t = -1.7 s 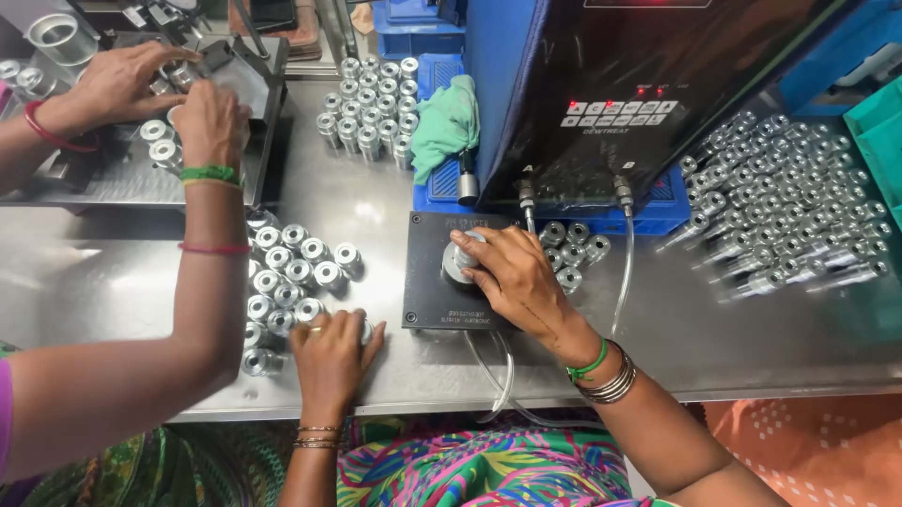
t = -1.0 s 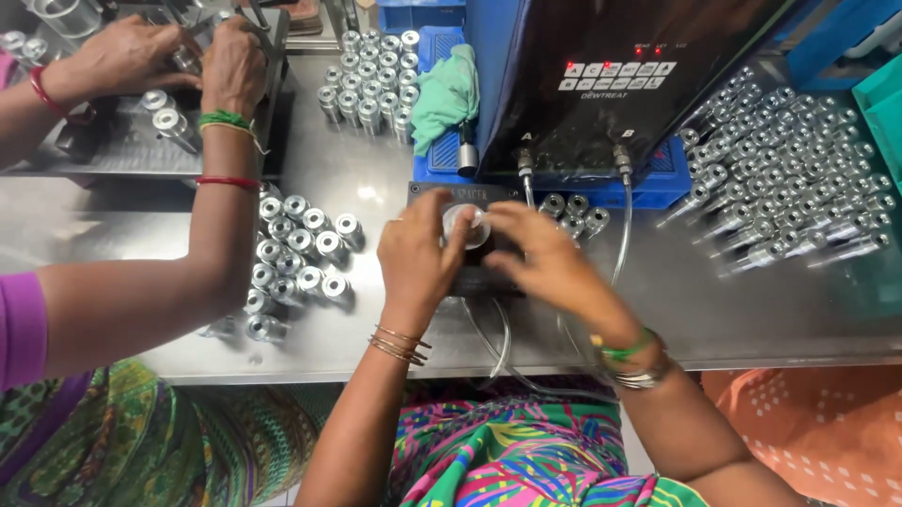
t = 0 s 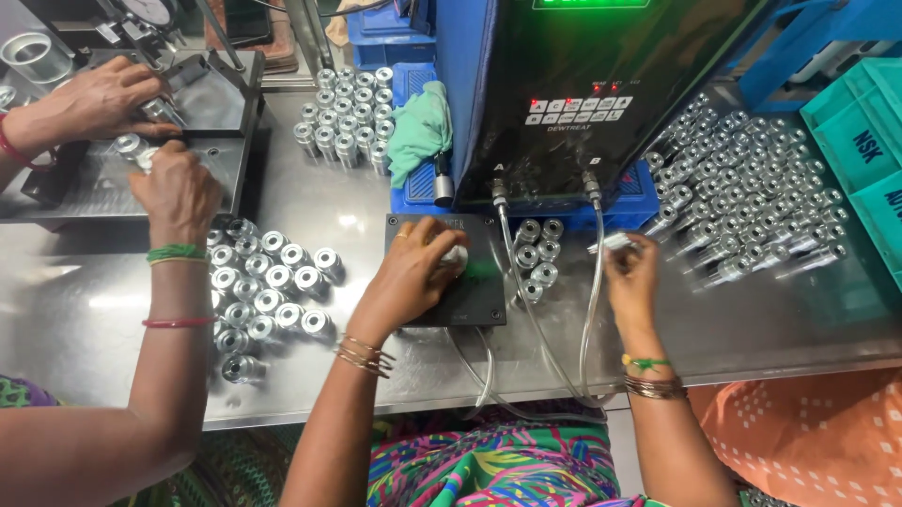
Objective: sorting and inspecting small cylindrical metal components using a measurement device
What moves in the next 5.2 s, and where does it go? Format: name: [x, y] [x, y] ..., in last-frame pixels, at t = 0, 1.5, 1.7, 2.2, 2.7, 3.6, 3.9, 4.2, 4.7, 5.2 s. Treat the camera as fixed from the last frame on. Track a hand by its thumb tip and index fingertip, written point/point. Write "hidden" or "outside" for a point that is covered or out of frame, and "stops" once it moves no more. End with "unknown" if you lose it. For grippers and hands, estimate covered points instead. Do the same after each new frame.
small steel cylinder: [452, 258] [310, 266] stops
small steel cylinder: [613, 244] [419, 253] [420, 256] [419, 259] [434, 254] [437, 253] [400, 210] [321, 306] [312, 305] hidden
small steel cylinder: hidden hidden hidden hidden [533, 277] [642, 233] [478, 248] [438, 257] [428, 264] [430, 263]
bunch of small steel cylinders: [268, 286] [268, 286] [268, 286] [268, 286] [268, 286] [268, 286] [268, 286] [268, 286] [268, 286] [209, 302]
left hand: [456, 272]/[463, 242] [347, 285]/[329, 279] [343, 284]/[327, 279] [349, 283]/[338, 280] [452, 252]/[429, 238] [451, 267]/[436, 235] [440, 220]/[401, 196] [346, 305]/[316, 294] [346, 328]/[315, 314] [310, 306]/[289, 284]
right hand: [599, 252]/[623, 236] [425, 273]/[431, 247] [428, 275]/[432, 248] [430, 284]/[430, 249] [604, 253]/[598, 243] [633, 240]/[660, 213] [471, 268]/[480, 223] [432, 273]/[435, 232] [424, 301]/[416, 246] [604, 261]/[613, 246]

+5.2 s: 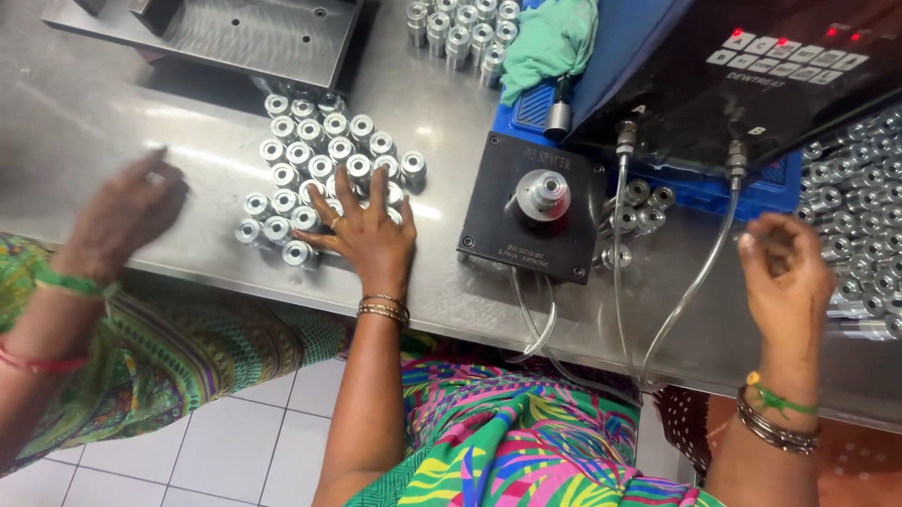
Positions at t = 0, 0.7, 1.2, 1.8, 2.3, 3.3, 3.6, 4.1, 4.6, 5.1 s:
small steel cylinder: [545, 192] [545, 192] [563, 186] [406, 210] [407, 177] [407, 177] [407, 177] [413, 173] [367, 143] hidden
small steel cylinder: [616, 258] [619, 258] [800, 233] [550, 177] [527, 195] [536, 195] [536, 195] [536, 195] [536, 195] [570, 174]
small steel cylinder: hidden hidden hidden hidden hidden [639, 222] [639, 222] [638, 220] [641, 230] [796, 229]
bunch of small steel cylinders: [324, 172] [323, 156] [323, 156] [323, 156] [295, 156] [300, 151] [296, 144] [274, 158] [315, 132] [329, 156]
left hand: [401, 206]/[386, 176] [542, 187]/[519, 157] [593, 194]/[558, 173] [436, 202]/[406, 201] [401, 183]/[357, 161] [373, 190]/[359, 163] [363, 172]/[346, 149] [432, 162]/[404, 142] [377, 176]/[373, 153] [596, 172]/[566, 158]
right hand: [743, 240]/[760, 225] [604, 269]/[620, 234] [799, 233]/[828, 207] [533, 192]/[552, 146] [519, 220]/[527, 162] [715, 213]/[737, 200] [742, 228]/[762, 217] [621, 260]/[638, 219] [627, 248]/[644, 211] [774, 231]/[812, 206]

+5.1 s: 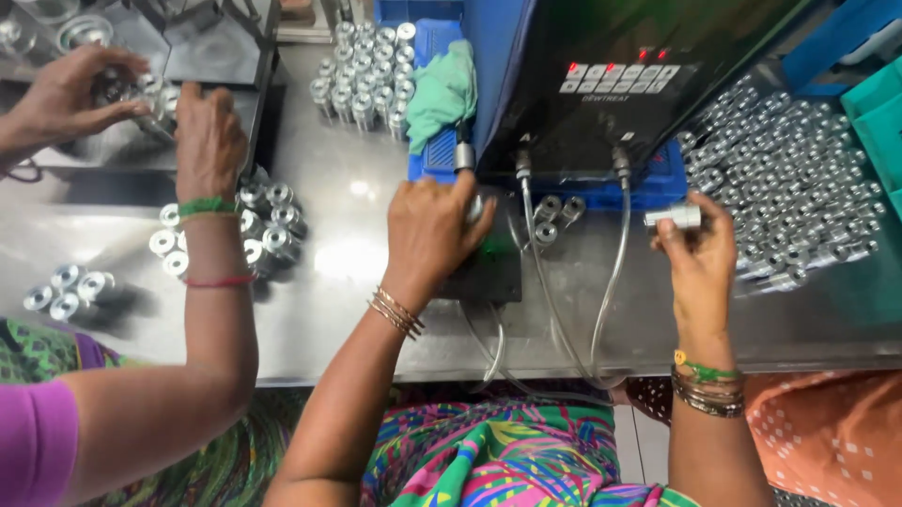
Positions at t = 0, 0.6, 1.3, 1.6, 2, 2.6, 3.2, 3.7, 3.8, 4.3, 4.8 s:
small steel cylinder: [471, 208] [302, 268] [291, 270] [291, 270] [291, 270] [291, 270] hidden hidden hidden hidden hidden
small steel cylinder: [674, 217] [443, 240] [449, 233] [471, 228] [477, 234] [468, 226] [323, 282] [295, 277] stops
small steel cylinder: [544, 235] [544, 235] [544, 235] [544, 235] [549, 237] [637, 211] [418, 247] [437, 236] [449, 231] [473, 217] [462, 213]
small steel cylinder: [571, 210] [571, 210] [571, 210] [571, 210] [571, 210] [571, 210] [571, 210] [571, 210] [571, 210] [584, 223] [562, 206]
left hand: [492, 203]/[463, 196] [334, 275]/[321, 258] [467, 197]/[452, 182] [485, 228]/[465, 204] [476, 256]/[488, 235] [478, 244]/[478, 204] [341, 293]/[328, 268] [485, 234]/[449, 208] [479, 233]/[459, 204] [480, 232]/[469, 201] [480, 240]/[476, 200]
right hand: [663, 221]/[688, 194] [451, 251]/[443, 209] [476, 267]/[468, 225] [619, 204]/[623, 199] [538, 254]/[539, 222] [620, 221]/[654, 186] [446, 257]/[441, 216] [576, 193]/[585, 179] [631, 195]/[633, 193] [568, 231]/[593, 208] [551, 221]/[569, 177]

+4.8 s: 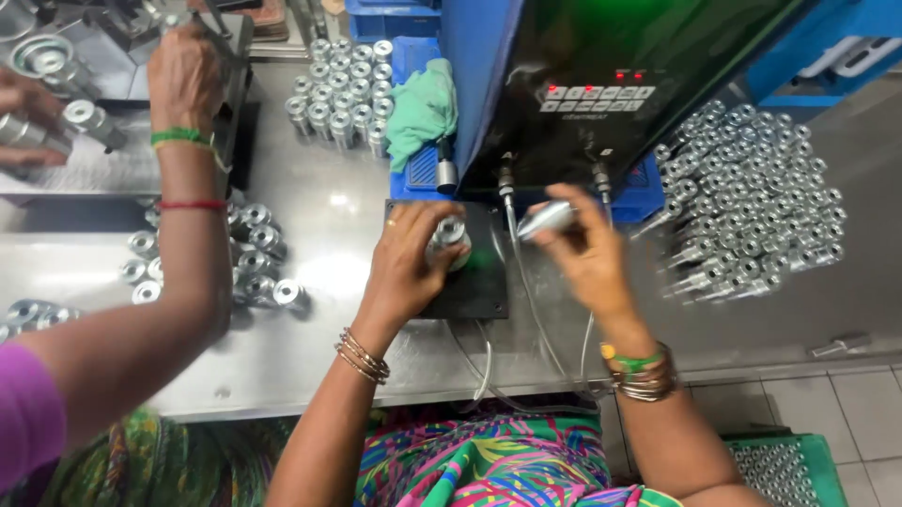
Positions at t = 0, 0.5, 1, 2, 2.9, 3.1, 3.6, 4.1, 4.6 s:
small steel cylinder: [450, 232] [300, 291] [272, 295] stops
small steel cylinder: [547, 218] [425, 245] [424, 238] [439, 243] [460, 237] [458, 239] [438, 214] [287, 275] [308, 263]
small steel cylinder: [526, 223] [526, 223] [526, 223] [526, 223] [532, 219] [534, 223] [641, 206] [442, 238] [449, 237]
left hand: [465, 253]/[460, 213] [349, 288]/[336, 266] [317, 254]/[303, 240] [445, 226]/[430, 212] [465, 248]/[463, 219] [462, 258]/[469, 223] [458, 228]/[447, 188] [338, 276]/[320, 257] [426, 215]/[411, 197]
right hand: [536, 233]/[552, 189] [428, 257]/[429, 210] [426, 267]/[420, 210] [450, 279]/[450, 226] [526, 232]/[537, 204] [529, 232]/[541, 210] [619, 217]/[660, 182] [433, 254]/[439, 209] [484, 256]/[486, 211]

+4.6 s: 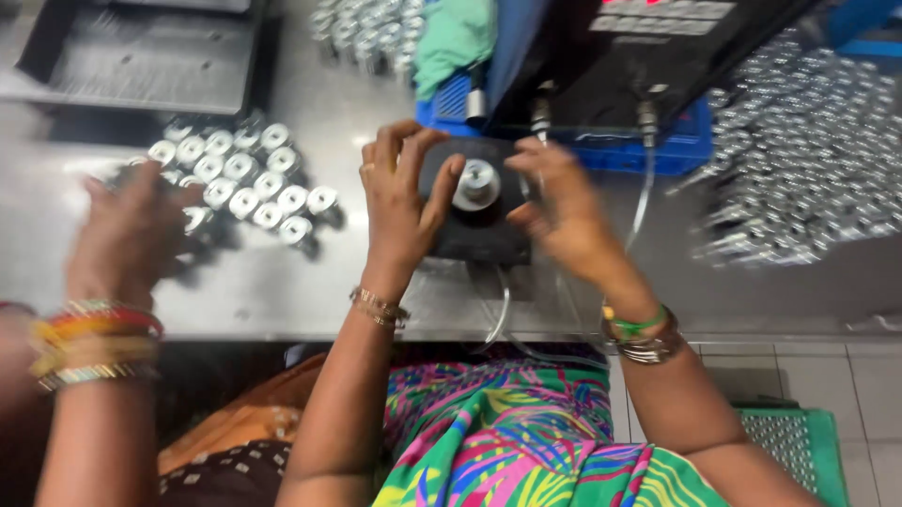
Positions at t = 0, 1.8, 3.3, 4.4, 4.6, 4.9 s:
small steel cylinder: [476, 182] [494, 184] [492, 184] [503, 178] stops
bunch of small steel cylinders: [764, 231] [781, 257] [627, 202] [612, 195] stops
small steel cylinder: hidden hidden hidden [630, 254] [658, 249] [699, 219]
left hand: [453, 155]/[437, 134] [455, 162]/[461, 163] [506, 200]/[482, 162] [496, 201]/[505, 159] stops
right hand: [513, 205]/[520, 155] [857, 228]/[816, 213] [580, 256]/[664, 189] [614, 264]/[635, 236] [641, 254]/[661, 225] [685, 227]/[706, 195]

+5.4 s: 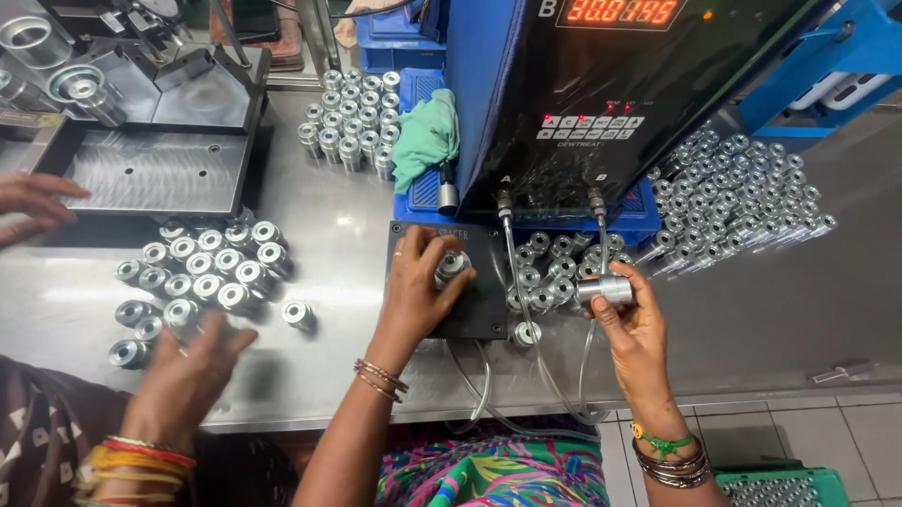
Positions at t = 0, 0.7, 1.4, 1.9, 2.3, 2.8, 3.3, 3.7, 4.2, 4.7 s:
small steel cylinder: [451, 265] [403, 230] [260, 291] [252, 320] stops
small steel cylinder: [605, 290] [487, 271] [430, 277] [442, 262] [451, 263] [449, 261] [446, 250] [321, 280] [281, 299] [281, 299]
small steel cylinder: [628, 287] [628, 287] [628, 287] [620, 284] [625, 281] [653, 282] [572, 250] [451, 257] [443, 264] [457, 258]
left hand: [468, 277]/[460, 247] [430, 244]/[408, 204] [283, 295]/[257, 279] [474, 262]/[431, 244] [450, 277]/[458, 253] [468, 266]/[442, 248] [474, 250]/[438, 242] [349, 267]/[321, 274] [350, 258]/[331, 250] [471, 263]/[455, 240]
right hand: [598, 298]/[611, 264] [484, 282]/[486, 234] [438, 298]/[429, 250] [604, 297]/[630, 265] [606, 290]/[632, 267] [636, 284]/[658, 263] [555, 264]/[571, 225] [436, 276]/[446, 231] [435, 293]/[430, 242] [624, 287]/[634, 255]

